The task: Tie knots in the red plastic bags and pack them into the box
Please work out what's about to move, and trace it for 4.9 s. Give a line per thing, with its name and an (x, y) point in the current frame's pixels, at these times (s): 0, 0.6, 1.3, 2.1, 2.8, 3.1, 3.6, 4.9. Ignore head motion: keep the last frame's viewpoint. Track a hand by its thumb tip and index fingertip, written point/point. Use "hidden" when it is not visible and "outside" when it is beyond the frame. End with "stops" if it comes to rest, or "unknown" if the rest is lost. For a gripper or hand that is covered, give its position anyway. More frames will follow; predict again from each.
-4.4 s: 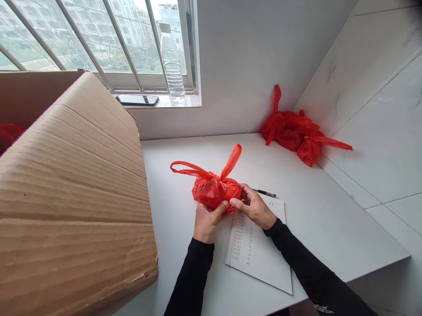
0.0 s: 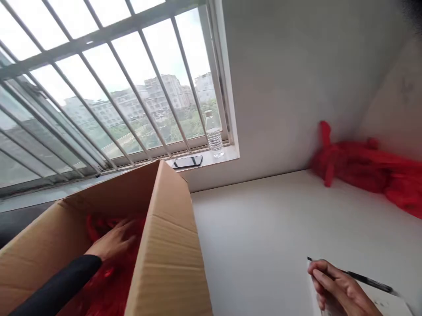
knotted red plastic bag: (407, 190) outside outside (335, 309) (306, 282) (316, 284) (321, 289) (325, 292)

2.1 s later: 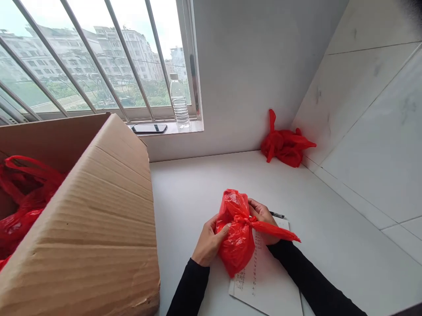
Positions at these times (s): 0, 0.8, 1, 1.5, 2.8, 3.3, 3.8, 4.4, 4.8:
knotted red plastic bag: (236, 232) (222, 221) (228, 220) (230, 221) (233, 223) (236, 215) (235, 218) (236, 219) (236, 222)
left hand: (232, 223)/(233, 213) (215, 214)/(219, 210) (224, 223)/(226, 214) (228, 220)/(224, 208) (228, 220)/(225, 208) (233, 228)/(221, 201) (230, 221)/(222, 206) (233, 223)/(233, 210) (230, 220)/(234, 218)
right hand: (243, 205)/(236, 203) (243, 211)/(230, 212) (237, 219)/(234, 215) (236, 226)/(233, 220) (239, 219)/(233, 215) (244, 211)/(238, 204) (241, 214)/(234, 209) (242, 215)/(237, 210) (240, 218)/(236, 217)

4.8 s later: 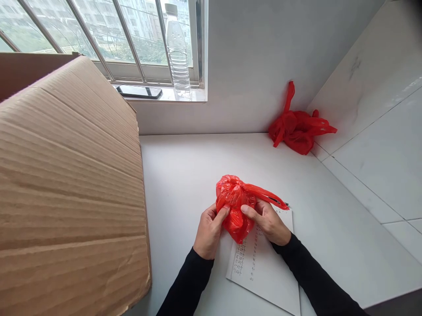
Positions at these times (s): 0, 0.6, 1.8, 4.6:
knotted red plastic bag: (235, 206) (233, 201) (234, 197) outside
left hand: (232, 206)/(235, 203) (238, 211)/(236, 202) (241, 212)/(238, 207) outside
right hand: (243, 205)/(238, 203) (243, 208)/(236, 191) (248, 197)/(244, 200) unknown

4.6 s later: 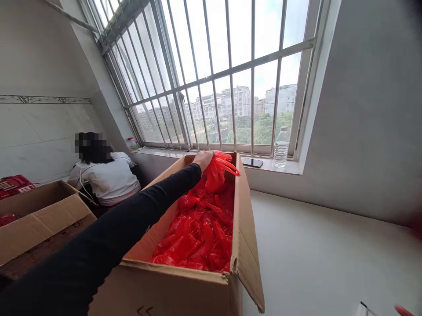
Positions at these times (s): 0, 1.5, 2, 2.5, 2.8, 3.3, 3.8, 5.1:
knotted red plastic bag: outside outside outside (396, 235) (371, 239) (340, 276) (345, 274) (341, 281)

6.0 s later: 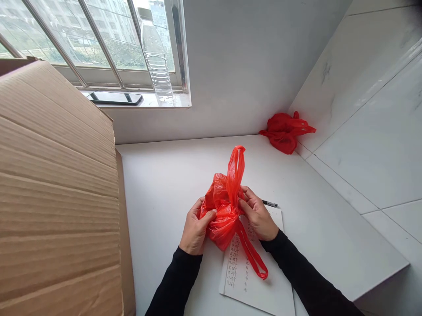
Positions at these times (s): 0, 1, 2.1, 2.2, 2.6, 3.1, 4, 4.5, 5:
knotted red plastic bag: (222, 212) (217, 208) (223, 203) (224, 201) (218, 204) (221, 199) (230, 197) (218, 199) (220, 198)
left hand: (219, 209)/(216, 198) (216, 204)/(214, 202) (221, 205)/(220, 200) (223, 208)/(221, 201) (211, 200)/(213, 201) (219, 209)/(218, 200) (227, 214)/(226, 210) (219, 207)/(218, 206) (221, 209)/(220, 214)
right hand: (237, 198)/(233, 192) (238, 196)/(226, 195) (232, 204)/(231, 190) (233, 204)/(232, 189) (226, 217)/(227, 186) (231, 209)/(231, 185) (234, 209)/(238, 191) (228, 214)/(228, 187) (232, 205)/(230, 188)

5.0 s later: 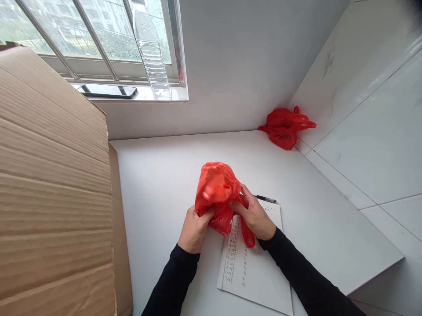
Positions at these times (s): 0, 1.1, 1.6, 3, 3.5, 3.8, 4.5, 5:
knotted red plastic bag: (218, 195) (206, 185) (203, 186) (213, 194) (211, 195) (214, 192) (215, 189) (212, 188)
left hand: (218, 206)/(218, 211) (214, 203)/(212, 193) (211, 204)/(205, 195) (214, 199)/(212, 196) (217, 200)/(213, 194) (216, 201)/(215, 191) (226, 207)/(220, 192) (219, 198)/(216, 194)
right hand: (230, 201)/(227, 185) (225, 206)/(225, 201) (228, 204)/(224, 207) (228, 203)/(227, 195) (226, 205)/(223, 194) (231, 199)/(229, 190) (234, 194)/(233, 188) (233, 196)/(233, 188)

